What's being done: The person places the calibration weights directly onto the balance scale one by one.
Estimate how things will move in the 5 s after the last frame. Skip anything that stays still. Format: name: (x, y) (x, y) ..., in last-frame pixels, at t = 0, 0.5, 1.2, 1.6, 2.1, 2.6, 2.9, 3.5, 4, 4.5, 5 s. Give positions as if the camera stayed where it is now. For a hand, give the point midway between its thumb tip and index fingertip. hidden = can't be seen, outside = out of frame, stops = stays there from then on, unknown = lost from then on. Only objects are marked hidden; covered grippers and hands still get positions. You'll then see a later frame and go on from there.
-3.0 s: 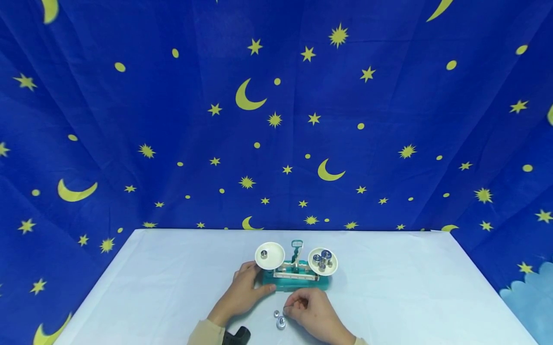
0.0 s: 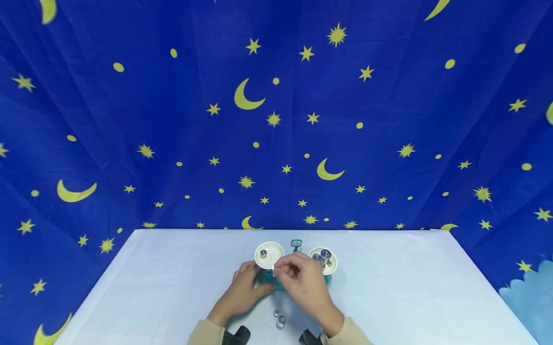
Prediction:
small silver calibration weight: (275, 269) (270, 264) (266, 259) stops
right hand: (273, 271) (268, 265) (264, 262) (263, 260) (263, 259) (264, 258) (264, 258) (267, 261) (270, 270) (274, 284) (275, 297)

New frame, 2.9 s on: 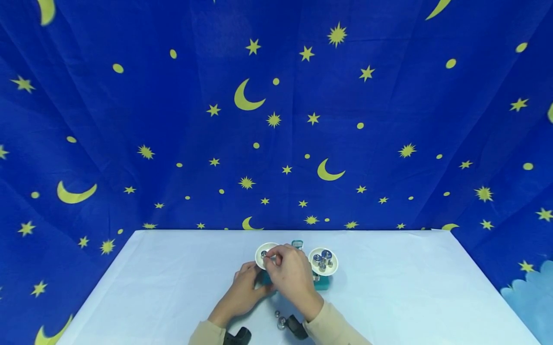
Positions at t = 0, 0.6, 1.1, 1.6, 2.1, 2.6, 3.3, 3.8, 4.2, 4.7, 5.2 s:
right hand: (264, 259) (268, 261) (271, 271) (275, 285) (276, 298) (277, 307) (277, 314) (277, 320) stops

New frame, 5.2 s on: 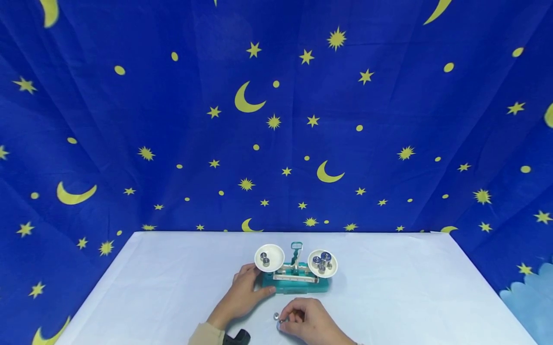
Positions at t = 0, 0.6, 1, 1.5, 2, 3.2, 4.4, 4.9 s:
large silver calibration weight: (281, 325) (281, 325) (280, 323) (280, 320) (280, 315) (279, 297) (277, 275) (277, 268)
right hand: (277, 323) (277, 322) (277, 320) (278, 317) (278, 314) (276, 297) (274, 275) (273, 268)

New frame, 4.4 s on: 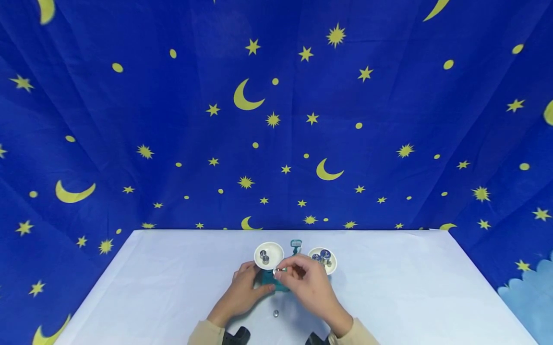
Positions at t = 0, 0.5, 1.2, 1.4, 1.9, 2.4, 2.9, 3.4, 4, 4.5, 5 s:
large silver calibration weight: (276, 273) (276, 266) (273, 261) stops
right hand: (274, 273) (273, 266) (270, 259) (270, 259) (270, 258) (269, 258) (271, 257) (273, 264) (275, 278) (273, 286) (269, 297)

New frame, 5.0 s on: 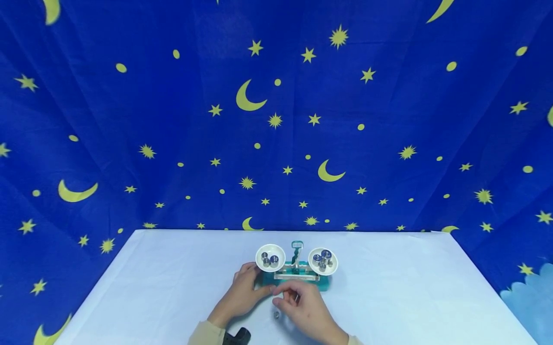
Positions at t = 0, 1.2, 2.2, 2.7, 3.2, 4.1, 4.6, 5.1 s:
small silver calibration weight: (277, 314) (277, 314) (277, 314) (277, 313) (276, 312) (276, 307) (277, 304) (278, 300)
right hand: (270, 298) (271, 317) (273, 314) (273, 313) (272, 312) (274, 307) (275, 304) (274, 300)

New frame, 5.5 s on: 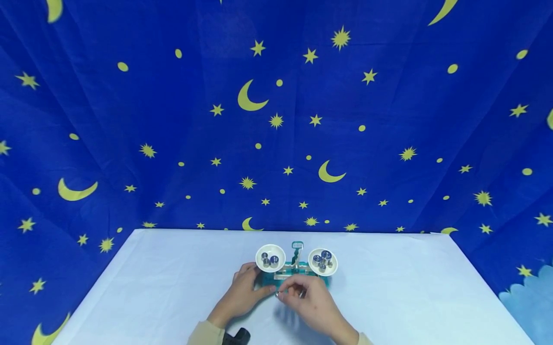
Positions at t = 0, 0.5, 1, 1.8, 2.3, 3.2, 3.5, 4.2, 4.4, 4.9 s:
small silver calibration weight: (277, 295) (279, 289) (279, 279) (276, 263) (272, 257) stops
right hand: (276, 296) (276, 289) (277, 279) (273, 263) (269, 256) (267, 250) (267, 250) (269, 252) stops

